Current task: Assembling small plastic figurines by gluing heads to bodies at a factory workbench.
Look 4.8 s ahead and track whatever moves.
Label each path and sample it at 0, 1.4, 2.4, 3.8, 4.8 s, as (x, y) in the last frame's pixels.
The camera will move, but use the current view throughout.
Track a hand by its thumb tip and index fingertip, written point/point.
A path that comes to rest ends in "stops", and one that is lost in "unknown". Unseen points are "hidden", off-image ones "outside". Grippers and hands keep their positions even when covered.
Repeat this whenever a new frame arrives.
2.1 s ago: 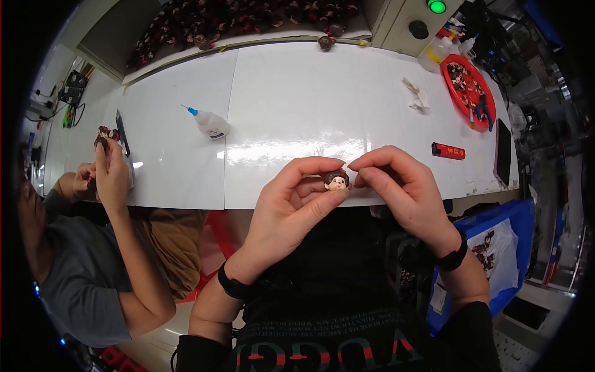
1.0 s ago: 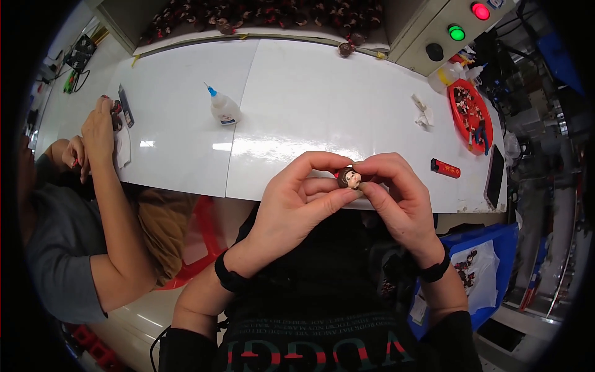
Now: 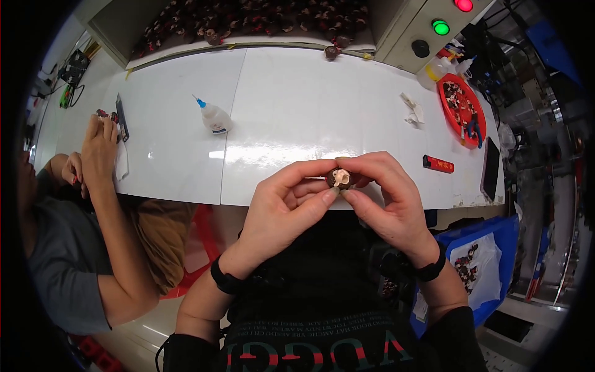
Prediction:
small brown-haired figurine head: (338, 179) (333, 178) (355, 184) hidden (461, 281)
left hand: (329, 196)/(334, 163) (327, 193)/(333, 155) (311, 195)/(306, 160) unknown
right hand: (350, 194)/(342, 163) (352, 188)/(342, 165) (353, 196)/(352, 174) (473, 257)/(472, 252) (458, 284)/(463, 276)

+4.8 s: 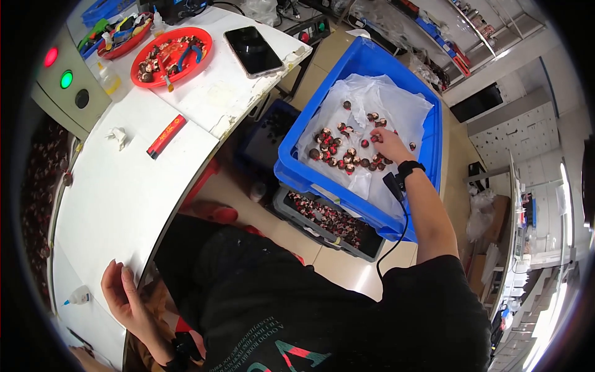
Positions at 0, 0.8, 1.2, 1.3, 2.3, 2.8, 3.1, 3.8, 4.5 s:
small brown-haired figurine head: hidden hidden hidden hidden hidden (100, 258) (111, 262) stops
left hand: (121, 273)/(113, 262) (121, 272)/(111, 261) (123, 281)/(114, 272) (117, 284)/(108, 276) (117, 278)/(108, 271) (98, 281)/(86, 257) (113, 278)/(102, 254) stops
right hand: (375, 144)/(372, 133) (366, 104)/(366, 100) (164, 123)/(161, 121) (82, 178)/(82, 178) (43, 159)/(38, 154) (109, 270)/(93, 249) (120, 271)/(103, 249) (118, 260)/(106, 250) (115, 258)/(107, 253)

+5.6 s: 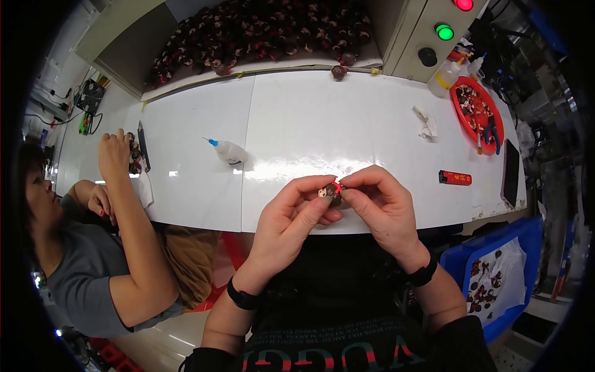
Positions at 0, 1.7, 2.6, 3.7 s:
small brown-haired figurine head: (330, 193) (332, 189) (330, 198) (340, 200)
left hand: (321, 199)/(330, 181) (329, 206)/(328, 172) (335, 210)/(327, 188) (340, 213)/(335, 189)
right hand: (348, 197)/(344, 184) (347, 197)/(346, 185) (348, 204)/(345, 191) (360, 201)/(355, 188)

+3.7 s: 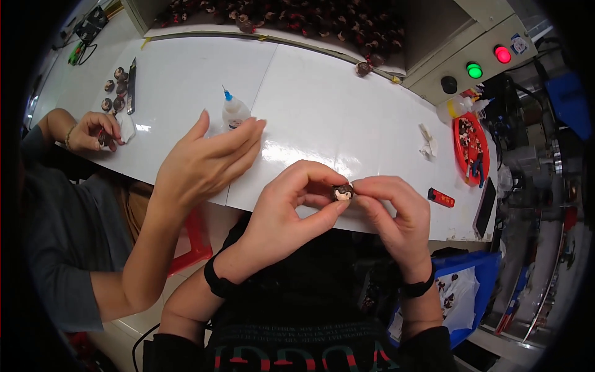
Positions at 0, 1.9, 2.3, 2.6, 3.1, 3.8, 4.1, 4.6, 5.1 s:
small brown-haired figurine head: (343, 193) (348, 193) (346, 192) (341, 187) (331, 180) (342, 190) (338, 196) (336, 192) (337, 191)
glue bottle with blue needle tip: (235, 112) (235, 112) (235, 112) (235, 112) (235, 112) (235, 112) (235, 112) (330, 95) (425, 204)
left hand: (341, 205)/(341, 180) (330, 205)/(348, 177) (330, 203)/(349, 177) (344, 199)/(346, 173) (332, 190)/(335, 165) (348, 206)/(351, 183) (341, 211)/(348, 187) (339, 206)/(344, 181) (341, 207)/(346, 178)
right hand: (361, 198)/(361, 184) (358, 203)/(360, 184) (356, 202)/(359, 184) (380, 205)/(377, 190) outside (388, 147)/(384, 125) (348, 99)/(336, 64) (325, 119)/(318, 100) (406, 221)/(419, 195)

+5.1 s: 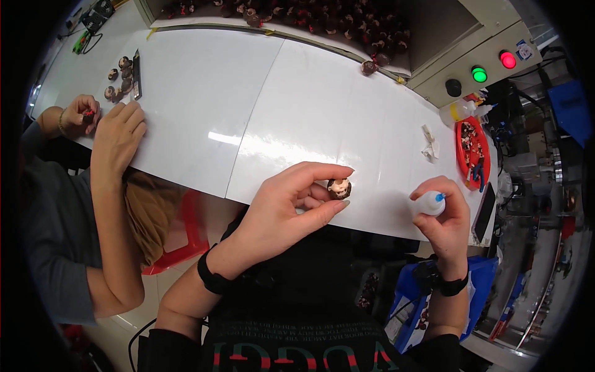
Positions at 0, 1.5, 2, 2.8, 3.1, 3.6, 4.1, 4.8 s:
small brown-haired figurine head: (339, 188) (326, 177) (324, 179) (331, 182) (331, 184) (328, 179) stops
glue bottle with blue needle tip: (428, 204) (404, 209) (406, 209) (417, 211) (415, 214) (410, 213) (398, 209) (394, 202)
left hand: (342, 204)/(348, 175) (327, 185)/(340, 162) (323, 194)/(341, 159) (332, 190)/(340, 163) (334, 193)/(343, 164) (322, 183)/(343, 163) (317, 181)/(336, 170) (323, 178)/(338, 163)
right hand: (407, 221)/(421, 196) (386, 223)/(393, 205) (384, 226)/(392, 206) (396, 225)/(400, 207) (394, 229)/(398, 210) (392, 230)/(397, 210) (379, 225)/(387, 206) (373, 217)/(386, 201)

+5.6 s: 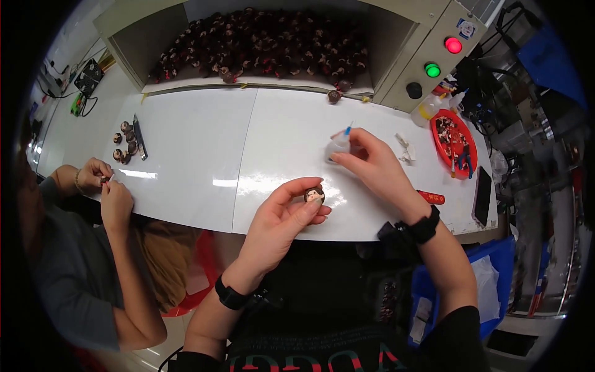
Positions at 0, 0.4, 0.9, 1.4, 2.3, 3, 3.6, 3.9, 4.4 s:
small brown-haired figurine head: (314, 195) (326, 203) (338, 213) (335, 216) (335, 217) (334, 216) (337, 211) (343, 212) (340, 208)
glue bottle with blue needle tip: (338, 147) (327, 142) stops
left hand: (315, 204)/(317, 182) (327, 214)/(326, 189) (338, 221)/(337, 203) (335, 222)/(332, 206) (334, 225)/(331, 208) (334, 225)/(329, 207) (338, 218)/(330, 203) (343, 220)/(334, 205) (344, 215)/(333, 204)
right hand: (337, 159)/(338, 143) (355, 215)/(362, 181) (335, 226)/(350, 206) (334, 227)/(346, 207) (336, 226)/(346, 208) (336, 225)/(346, 207) (337, 222)/(350, 204) (339, 224)/(352, 207) (339, 217)/(353, 201)

